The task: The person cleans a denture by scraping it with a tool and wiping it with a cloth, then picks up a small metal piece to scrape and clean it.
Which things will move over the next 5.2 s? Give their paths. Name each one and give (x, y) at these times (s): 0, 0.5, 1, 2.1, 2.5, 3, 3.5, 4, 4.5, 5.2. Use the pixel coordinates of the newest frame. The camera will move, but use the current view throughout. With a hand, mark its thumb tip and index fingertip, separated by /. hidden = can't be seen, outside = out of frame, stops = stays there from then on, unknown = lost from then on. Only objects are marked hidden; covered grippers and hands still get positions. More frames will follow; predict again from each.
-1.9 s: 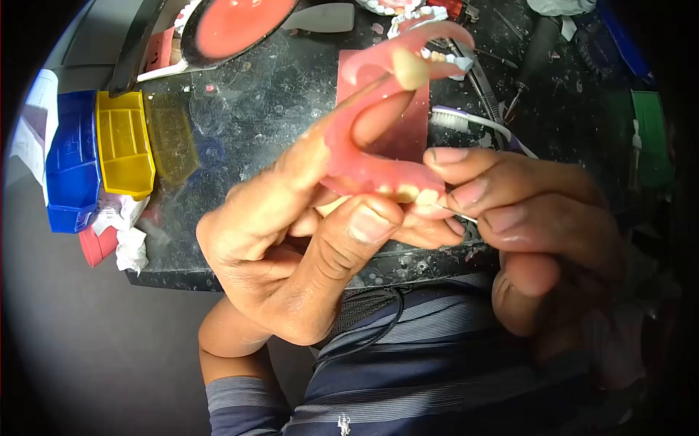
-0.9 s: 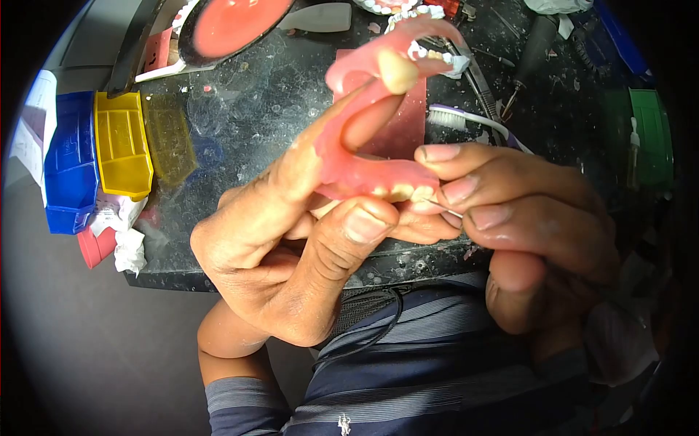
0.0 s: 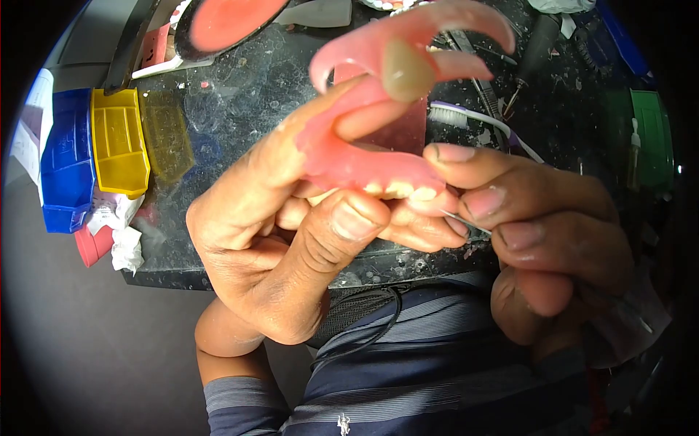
pink partial denture: (333, 155) (298, 150) hidden outside (144, 433) (172, 431) (168, 434) outside stops
thin metal scraping tool: (478, 228) (522, 217) (615, 226) (586, 147) hidden hidden hidden (257, 403) (249, 403) (250, 394)
left hand: (352, 301)/(320, 53) (252, 265)/(240, 47) unknown
right hand: (547, 343)/(514, 243) (597, 335)/(569, 245) (615, 211)/(594, 175) (552, 116)/(512, 80) unknown

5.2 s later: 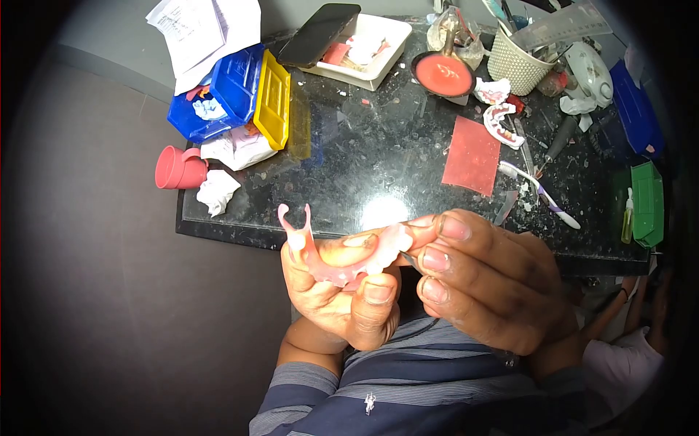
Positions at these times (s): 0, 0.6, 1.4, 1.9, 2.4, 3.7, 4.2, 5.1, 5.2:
pink partial denture: (339, 274) (344, 260) (430, 175) (469, 178) (463, 175) (485, 195) (468, 158) (455, 176) (458, 179)
thin metal scraping tool: (413, 262) (417, 226) (564, 193) (598, 185) stops
purple and white toothbrush: (541, 191) (541, 191) (541, 191) (572, 190) (572, 192) (551, 197) stops
white wiping tissue: (577, 104) (577, 104) (577, 104) (577, 104) (577, 104) (574, 107) (497, 241) (608, 168) (604, 186)
left hand: (376, 299)/(333, 231) (372, 267)/(337, 220) (445, 189)/(442, 161) (484, 196)/(479, 162) (483, 188)/(475, 167) (495, 213)/(497, 188) (473, 210)/(464, 193) (466, 191)/(468, 171) (467, 194)/(469, 174)
right hand: (431, 287)/(433, 284) (438, 270)/(439, 266) (603, 168)/(583, 172) (556, 199)/(562, 199) (565, 208)/(581, 204) (593, 117)/(582, 96) (530, 239)/(527, 212) (609, 185)/(602, 182) (608, 191)/(601, 185)

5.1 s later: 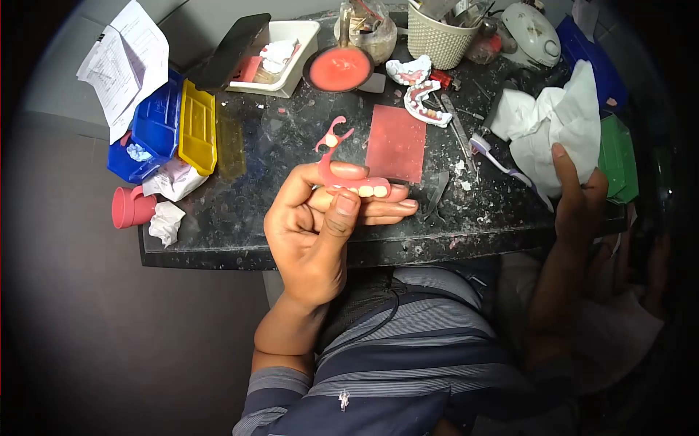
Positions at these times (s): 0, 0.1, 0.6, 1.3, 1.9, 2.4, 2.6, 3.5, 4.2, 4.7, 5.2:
pink partial denture: (336, 180) (340, 183) (363, 182) (465, 210) (489, 216) (455, 239) (456, 247) (441, 235) (386, 184) (394, 134) (393, 91)
white wiping tissue: (552, 129) (550, 150) (488, 180) (442, 213) (465, 243) (454, 268) (463, 276) (462, 269) (494, 172) (462, 158) (435, 124)
left hand: (347, 194)/(355, 170) (349, 197)/(356, 173) (366, 196)/(373, 166) (439, 241)/(417, 205) (442, 254)/(431, 215) (445, 247)/(464, 236) (439, 244)/(457, 233) (428, 235)/(439, 227) (349, 177)/(352, 168) (365, 109)/(386, 136) (374, 78)/(396, 85)
right hand: (558, 148)/(551, 146) (558, 155)/(550, 149) (491, 236)/(475, 173) (440, 219)/(438, 214) (477, 221)/(466, 216) (473, 240)/(444, 234) (473, 243)/(450, 240) (459, 247)/(438, 241) (501, 175)/(494, 146) (446, 143)/(436, 112) (413, 111)/(411, 92)

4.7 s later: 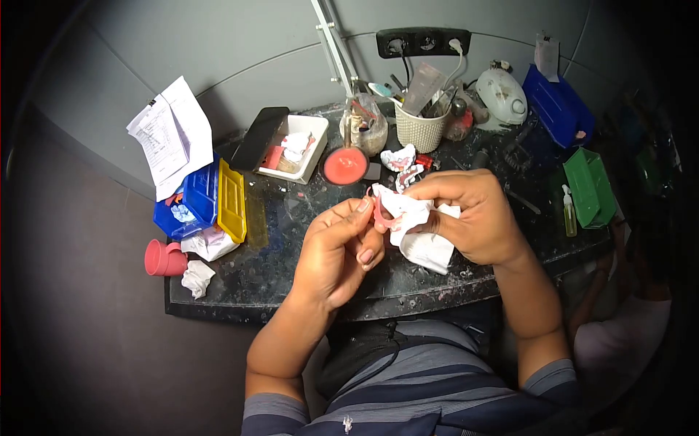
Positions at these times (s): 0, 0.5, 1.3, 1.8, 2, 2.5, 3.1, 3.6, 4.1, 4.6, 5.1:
pink partial denture: (380, 216) (381, 185) (377, 199) (404, 194) (402, 209) (391, 200) hidden hidden (385, 218) (421, 284) (431, 294)
white wiping tissue: (419, 227) (407, 207) (411, 209) (442, 209) (440, 220) (458, 139) (411, 193) (433, 205) (425, 208) (428, 182) (428, 183)
left hand: (362, 201)/(376, 217) (368, 175)/(383, 180) (365, 185)/(371, 193) (380, 193)/(386, 187) (391, 207)/(396, 199) (378, 204)/(384, 192) (383, 219)/(397, 198) (402, 215)/(395, 182) (392, 205)/(398, 188) (397, 208)/(397, 203) (406, 304)/(422, 292)
right hand: (414, 218)/(404, 199) (394, 198)/(393, 184) (398, 197)/(387, 193) (434, 194)/(413, 185) (436, 208)/(413, 196) (492, 155)/(469, 113) (435, 191)/(423, 176) (438, 200)/(448, 183) (424, 203)/(427, 189) (432, 176)/(439, 166) (433, 181)/(443, 172)

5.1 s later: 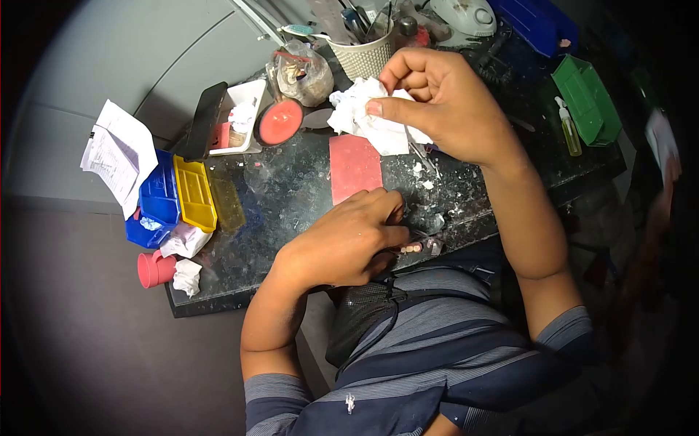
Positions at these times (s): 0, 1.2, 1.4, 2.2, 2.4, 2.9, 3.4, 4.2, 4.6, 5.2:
pink partial denture: (410, 247) (335, 151) (330, 138) hidden hidden hidden hidden (351, 129) hidden hidden
white wiping tissue: (369, 116) (374, 169) (370, 158) (358, 143) (359, 140) (354, 140) (358, 134) (371, 140) (373, 142) (367, 143)
left hand: (385, 262)/(401, 245) (327, 150)/(334, 146) (332, 150)/(338, 148) (347, 151)/(356, 151) (342, 151)/(349, 150) (356, 154)/(356, 156) (346, 153)/(347, 155) (343, 160)/(338, 147) (335, 164)/(337, 145) (339, 165)/(339, 148)
right hand: (375, 111)/(386, 97) (372, 150)/(358, 146) (367, 137)/(349, 123) (366, 126)/(352, 108) (366, 127)/(351, 109) (367, 126)/(355, 107) (370, 124)/(358, 105) (373, 134)/(359, 129) (373, 134)/(355, 128) (364, 140)/(354, 128)

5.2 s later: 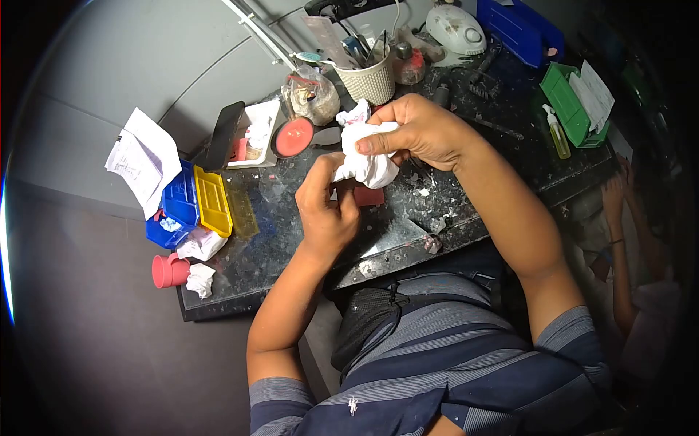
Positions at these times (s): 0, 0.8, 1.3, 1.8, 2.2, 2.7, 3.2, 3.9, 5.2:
pink partial denture: hidden (326, 153) (325, 158) (311, 156) (331, 160) (343, 156) (344, 161) (350, 159) (343, 155)
white wiping tissue: (367, 154) (376, 159) (383, 153) (418, 130) (394, 126) (388, 150) (363, 136) (367, 153) (372, 183)
left hand: (344, 174)/(343, 158) (326, 166)/(310, 159) (329, 171)/(311, 163) (314, 173)/(303, 160) (327, 177)/(310, 164) (337, 169)/(329, 157) (340, 167)/(336, 156) (346, 178)/(343, 159) (356, 187)/(349, 160)
right hand: (363, 149)/(355, 141) (400, 163)/(378, 145) (405, 161)/(386, 139) (463, 136)/(428, 104) (412, 102)/(408, 116) (373, 131)/(367, 122) (376, 117)/(366, 109) (374, 152)/(365, 140) (371, 156)/(373, 147)

